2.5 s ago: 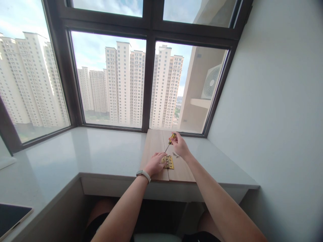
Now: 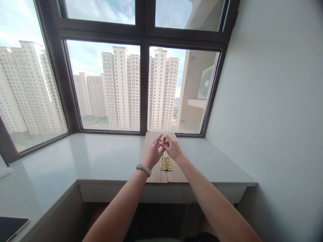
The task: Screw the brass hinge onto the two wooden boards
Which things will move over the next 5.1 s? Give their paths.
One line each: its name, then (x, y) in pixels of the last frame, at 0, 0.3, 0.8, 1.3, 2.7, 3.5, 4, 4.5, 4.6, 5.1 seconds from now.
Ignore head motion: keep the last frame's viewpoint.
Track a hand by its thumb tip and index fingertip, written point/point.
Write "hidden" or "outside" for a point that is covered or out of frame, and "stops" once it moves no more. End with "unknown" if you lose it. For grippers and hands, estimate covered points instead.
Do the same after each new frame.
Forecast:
right hand: (161, 143)/(162, 140) (166, 149)/(166, 145) (163, 164)/(163, 160) (163, 164)/(165, 157) (161, 166)/(159, 160) stops

